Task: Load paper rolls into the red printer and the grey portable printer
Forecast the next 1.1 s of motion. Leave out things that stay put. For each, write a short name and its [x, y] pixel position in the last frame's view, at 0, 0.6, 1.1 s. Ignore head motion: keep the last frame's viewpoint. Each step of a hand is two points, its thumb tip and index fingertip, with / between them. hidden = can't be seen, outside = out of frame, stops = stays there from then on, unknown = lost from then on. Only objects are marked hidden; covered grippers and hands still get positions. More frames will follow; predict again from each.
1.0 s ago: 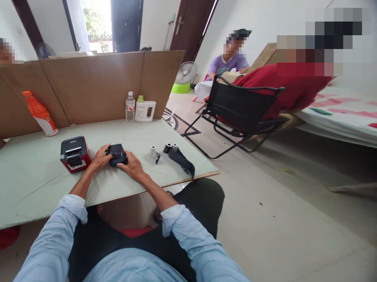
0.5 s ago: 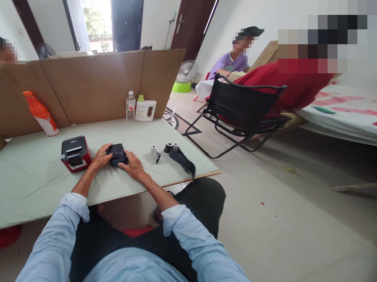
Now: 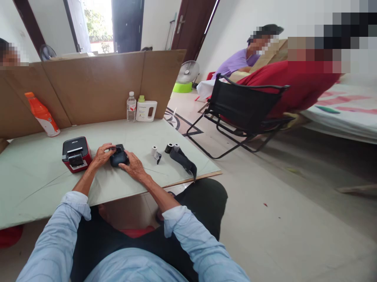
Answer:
left hand: [115, 151]/[116, 148] [113, 157]/[117, 153] [116, 161]/[118, 155]

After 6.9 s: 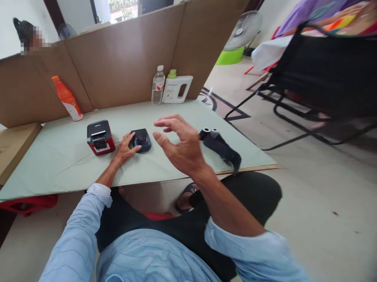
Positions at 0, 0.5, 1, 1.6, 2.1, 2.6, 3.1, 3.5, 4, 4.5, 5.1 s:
left hand: [141, 145]/[136, 133] [139, 145]/[135, 131] [138, 141]/[133, 130] [139, 140]/[140, 138] [138, 145]/[134, 133] [137, 145]/[133, 133] [136, 144]/[129, 133] [136, 145]/[130, 135] [139, 149]/[133, 136] [138, 150]/[133, 136] [130, 138]/[133, 135]
right hand: [151, 137]/[149, 131] [142, 150]/[148, 132] [141, 143]/[144, 131] [143, 140]/[141, 133] [144, 141]/[141, 136] [145, 142]/[141, 135] [144, 142]/[140, 134] [145, 143]/[140, 137] [145, 143]/[141, 138] [143, 143]/[143, 135] [140, 146]/[144, 133]

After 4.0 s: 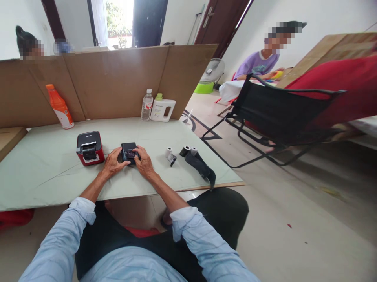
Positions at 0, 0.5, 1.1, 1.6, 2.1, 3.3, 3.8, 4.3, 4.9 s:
left hand: [128, 162]/[124, 148] [128, 162]/[124, 148] [121, 151]/[124, 147] [120, 146]/[123, 144] [121, 145]/[122, 142] [120, 154]/[125, 152] [120, 154]/[125, 155] [120, 154]/[123, 153] [121, 152]/[121, 151]
right hand: [135, 156]/[131, 151] [133, 156]/[133, 148] [129, 159]/[134, 146] stops

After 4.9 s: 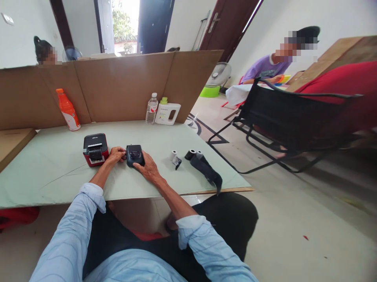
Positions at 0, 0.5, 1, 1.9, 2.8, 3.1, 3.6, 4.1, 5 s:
left hand: [127, 153]/[126, 153] [127, 152]/[125, 152] [129, 153]/[126, 152] [127, 152]/[129, 143] [127, 152]/[129, 142] [129, 146]/[128, 142] [129, 148]/[130, 142] [135, 151]/[134, 142] [130, 148]/[135, 146]

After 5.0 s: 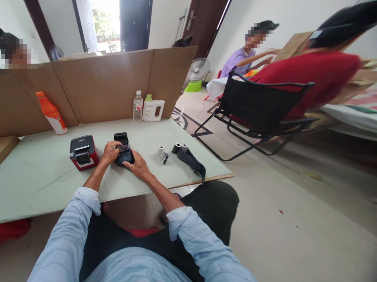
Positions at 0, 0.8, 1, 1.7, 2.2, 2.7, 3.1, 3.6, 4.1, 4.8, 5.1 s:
small white paper roll with dark tail: [163, 154] [163, 154] [163, 154] [163, 154] [163, 154] [163, 154] [163, 154] [164, 143] [158, 133] [131, 150] [130, 161]
small black paper roll: [123, 148] [126, 155] [125, 158] [124, 158] [126, 154] [152, 151] [156, 150] [160, 152] [157, 150] [160, 150] [159, 153]
left hand: [118, 149]/[124, 147] [118, 156]/[126, 153] [119, 159]/[126, 154] [120, 159]/[126, 150] [118, 155]/[126, 148] [145, 152]/[151, 149] [148, 149]/[158, 144] [157, 144]/[164, 143] [151, 132]/[156, 130] [128, 150]/[132, 145] [127, 162]/[130, 157]
right hand: [124, 162]/[128, 149] [129, 157]/[125, 150] [132, 160]/[125, 157] [130, 164]/[123, 160] [130, 161]/[124, 157] [161, 160]/[156, 159] [165, 161]/[161, 161] [163, 161]/[161, 161] [153, 155]/[157, 151] [155, 153]/[158, 146] [131, 167]/[129, 159]

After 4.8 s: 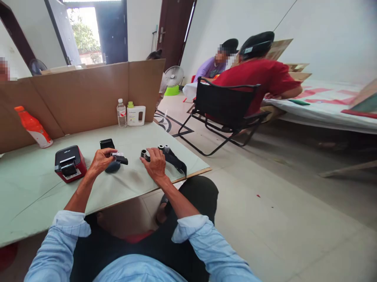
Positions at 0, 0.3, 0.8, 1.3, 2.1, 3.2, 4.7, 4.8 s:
small white paper roll with dark tail: [117, 157] [117, 169] [110, 158] [109, 155] [109, 157] [109, 160] hidden hidden
left hand: [114, 158]/[118, 153] [115, 170]/[118, 165] [108, 162]/[112, 157] [108, 158]/[111, 156] [106, 160]/[111, 160] [102, 152]/[103, 144] [110, 174]/[107, 158] [110, 173]/[107, 158]
right hand: [141, 158]/[143, 151] [119, 174]/[117, 167] [114, 158]/[111, 159] [113, 152]/[111, 154] [111, 156]/[109, 158] [113, 166]/[109, 166] [111, 171]/[113, 156] [111, 171]/[113, 156]

